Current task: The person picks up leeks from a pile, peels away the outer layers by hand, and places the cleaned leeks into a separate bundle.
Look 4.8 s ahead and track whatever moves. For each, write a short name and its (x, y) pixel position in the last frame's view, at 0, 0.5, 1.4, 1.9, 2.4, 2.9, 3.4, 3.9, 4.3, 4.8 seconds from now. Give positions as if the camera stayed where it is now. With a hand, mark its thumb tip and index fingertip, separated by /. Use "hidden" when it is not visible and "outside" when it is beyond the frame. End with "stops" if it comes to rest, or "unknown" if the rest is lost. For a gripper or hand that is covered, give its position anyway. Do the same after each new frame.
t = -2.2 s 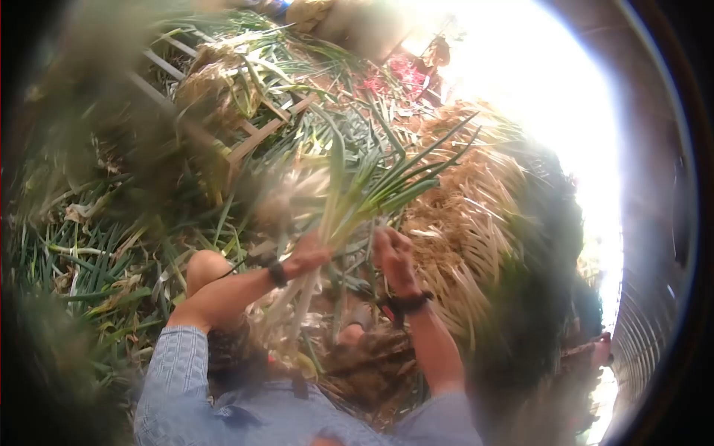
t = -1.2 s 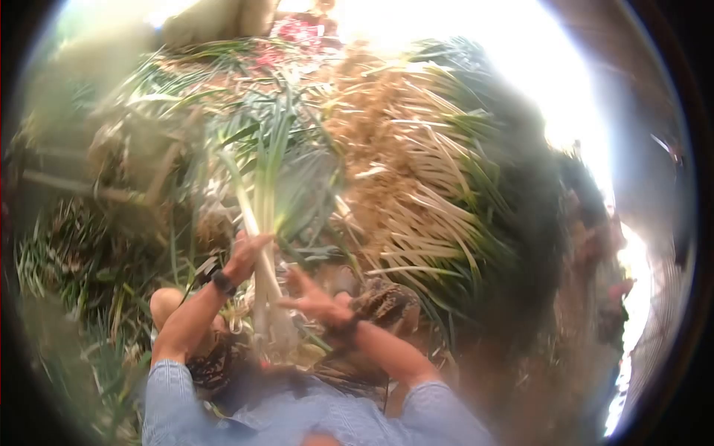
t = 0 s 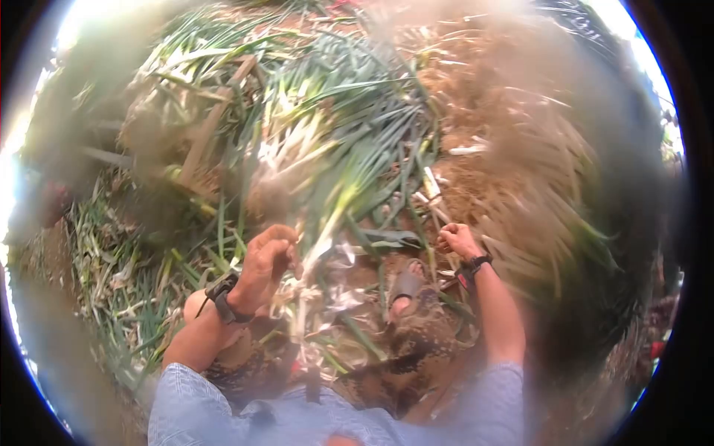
thick leek: (332, 225) (315, 198) (85, 266) (90, 296) (132, 252) (139, 246) (137, 251) (100, 292) (112, 271) (145, 240)
left hand: (288, 239)/(294, 237) (246, 239)/(256, 240) (121, 212)/(137, 212) (130, 224)/(140, 226) (129, 222)/(137, 224) (137, 218)/(142, 223) (134, 223)/(140, 228) (137, 221)/(144, 224) (132, 216)/(139, 218) (135, 212)/(140, 217)
right hand: (441, 229)/(440, 233) (322, 216)/(337, 212) (187, 289)/(197, 285) (175, 315)/(181, 314) (172, 318)/(174, 301) (180, 311)/(178, 298) (203, 340)/(216, 340) (195, 357)/(204, 360) (173, 301)/(182, 297) (197, 320)/(199, 301)

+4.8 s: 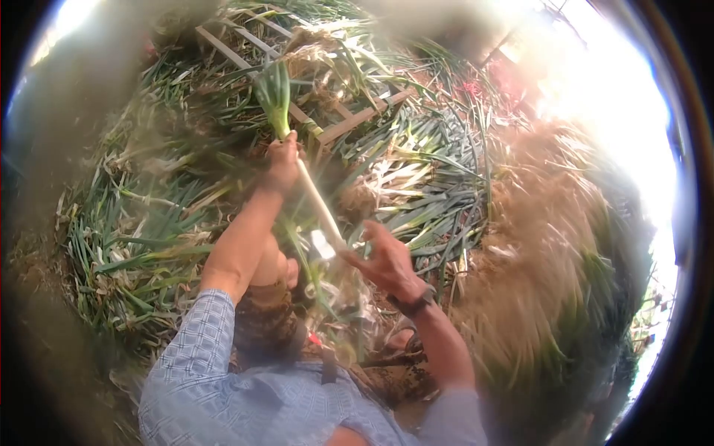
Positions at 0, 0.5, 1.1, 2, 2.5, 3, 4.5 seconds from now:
thick leek: (296, 159) (303, 159) (381, 151) hidden hidden hidden hidden
handful of leek leaves and peels: hidden hidden hidden (321, 272) (326, 264) (321, 231) hidden
left hand: (292, 130)/(290, 137) (298, 136)/(301, 140) (394, 135)/(393, 127) (327, 279)/(299, 275) (341, 278)/(320, 273) (314, 215)/(313, 218) (366, 250)/(370, 228)
right hand: (349, 252)/(360, 238) (372, 292)/(372, 275) (417, 321)/(434, 300) (410, 274)/(420, 269) (344, 266)/(334, 275) (426, 219)/(419, 222) (466, 232)/(464, 230)

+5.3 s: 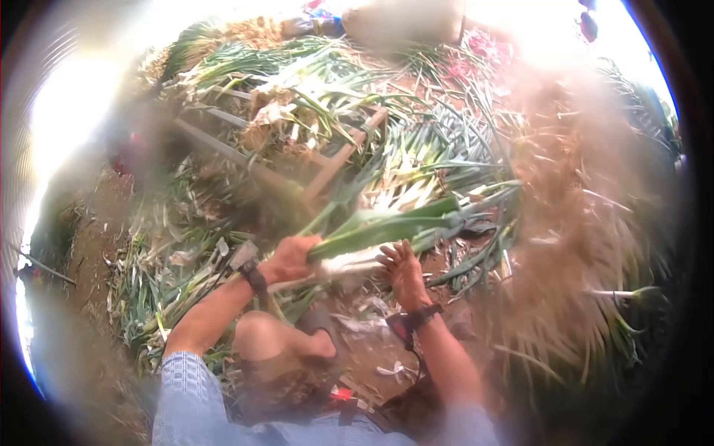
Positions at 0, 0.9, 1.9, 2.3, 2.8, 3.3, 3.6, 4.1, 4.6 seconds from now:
thin leek: hidden (465, 250) (313, 200) (288, 201) (417, 258) (441, 259) (443, 264) (461, 263) (452, 239)
small bunch of leeks: (351, 254) (374, 264) (374, 264) (374, 264) (374, 264) (377, 274) (381, 275) (415, 225) (427, 238)
left hand: (323, 261)/(320, 252) (382, 280)/(386, 266) (309, 197)/(321, 205) (291, 196)/(300, 204) (372, 325)/(375, 320) (330, 305)/(330, 288) (336, 304)/(336, 291) (381, 258)/(383, 254) (393, 293)/(395, 289)
right hand: (403, 243)/(392, 244) (472, 234)/(472, 238) (350, 266)/(344, 264) (358, 304)/(361, 298) (425, 250)/(411, 257) (431, 259)/(431, 261) (434, 264)/(433, 266) (449, 258)/(452, 260) (445, 239)/(439, 232)

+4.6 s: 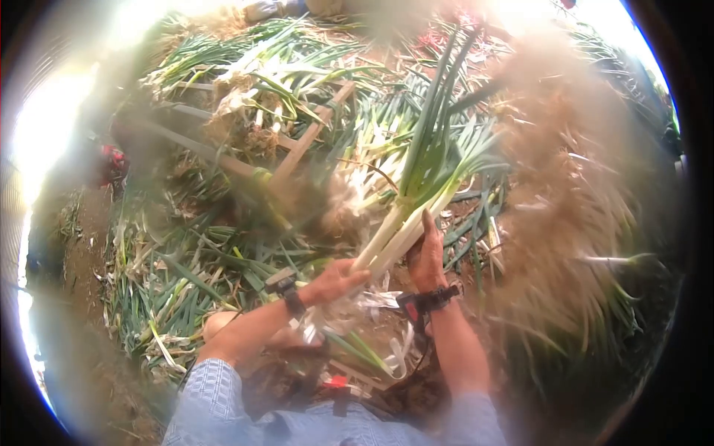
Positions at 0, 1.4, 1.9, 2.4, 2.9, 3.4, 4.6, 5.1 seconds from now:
thin leek: (430, 214) (416, 221) (429, 228) (479, 229) (422, 231) (373, 230) (436, 231) (487, 243)
small bunch of leeks: (402, 215) (398, 213) (408, 230) (454, 234) (404, 230) (345, 238) (251, 214) (224, 224)
left hand: (370, 278)/(374, 272) (375, 205)/(388, 209) (383, 226)/(388, 222) (150, 254)/(141, 250) (397, 232)/(399, 220) (323, 203)/(332, 202) (209, 186)/(227, 185) (183, 200)/(197, 199)
right hand: (421, 215)/(415, 207) (385, 235)/(384, 222) (411, 218)/(413, 209) (455, 231)/(469, 217) (405, 228)/(407, 214) (352, 249)/(354, 233) (421, 229)/(428, 227) (480, 236)/(478, 236)

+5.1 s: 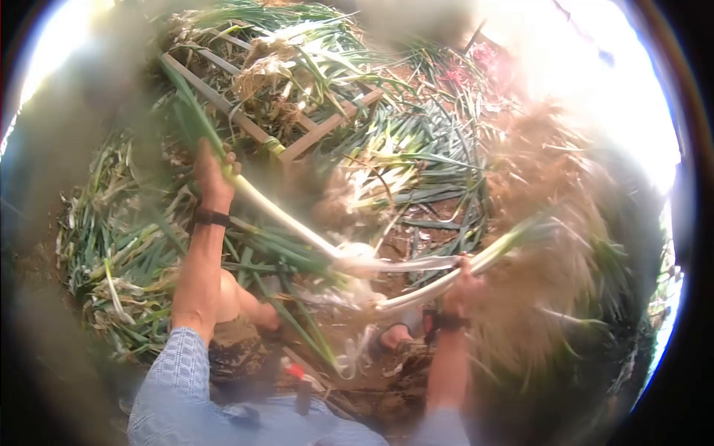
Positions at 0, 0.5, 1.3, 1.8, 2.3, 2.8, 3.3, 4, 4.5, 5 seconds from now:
thin leek: (471, 268) (388, 231) (342, 211) (289, 183) (292, 178) (345, 195) (342, 195) (346, 193) (346, 185) (350, 191)
small bunch of leeks: (232, 178) (340, 198) (335, 211) (267, 187) (282, 184) (331, 197) (325, 192) (325, 199) (333, 191) (343, 190)
left hand: (204, 139)/(218, 144) (342, 159)/(349, 170) (351, 207)/(350, 199) (291, 162)/(291, 163) (300, 158)/(303, 162) (341, 175)/(342, 174) (333, 162)/(338, 163) (342, 169)/(345, 170) (342, 166)/(351, 166) (346, 170)/(350, 170)
right hand: (467, 259)/(464, 260) (368, 245)/(373, 233) (339, 267)/(339, 253) (315, 292)/(313, 278) (296, 308)/(299, 293) (308, 360)/(307, 354) (330, 323)/(329, 316) (299, 346)/(299, 338) (326, 326)/(343, 295) (370, 346)/(382, 329)

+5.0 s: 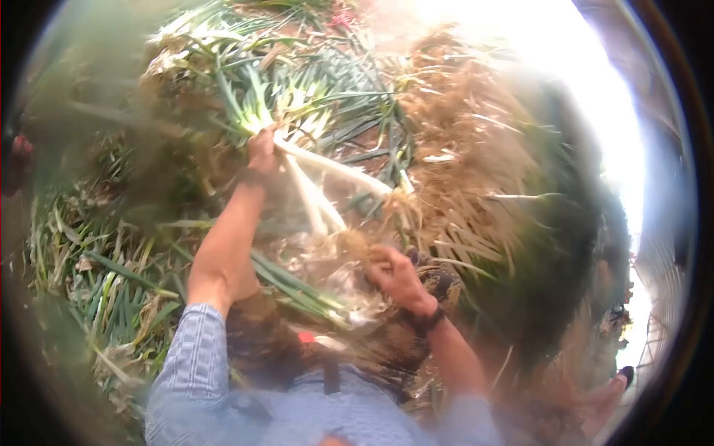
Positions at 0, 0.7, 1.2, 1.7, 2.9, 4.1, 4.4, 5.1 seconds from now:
small bunch of leeks: (276, 145) (336, 207) (544, 177) (531, 191) hidden hidden hidden hidden
handful of leek leaves and peels: (292, 285) (292, 285) (292, 285) (292, 285) (283, 291) (224, 239) (195, 252) hidden
left hand: (271, 127)/(274, 126) (332, 199)/(334, 207) (545, 190)/(538, 158) (341, 267)/(335, 271) (323, 321)/(316, 313) (213, 230)/(216, 219) (170, 266)/(170, 253) (159, 318)/(157, 310)
right hand: (365, 274)/(367, 254) (319, 308)/(321, 271) (499, 210)/(499, 203) (458, 224)/(460, 223) (430, 261)/(430, 256) (422, 253)/(421, 244) (423, 253)/(423, 246) (414, 257)/(425, 240)

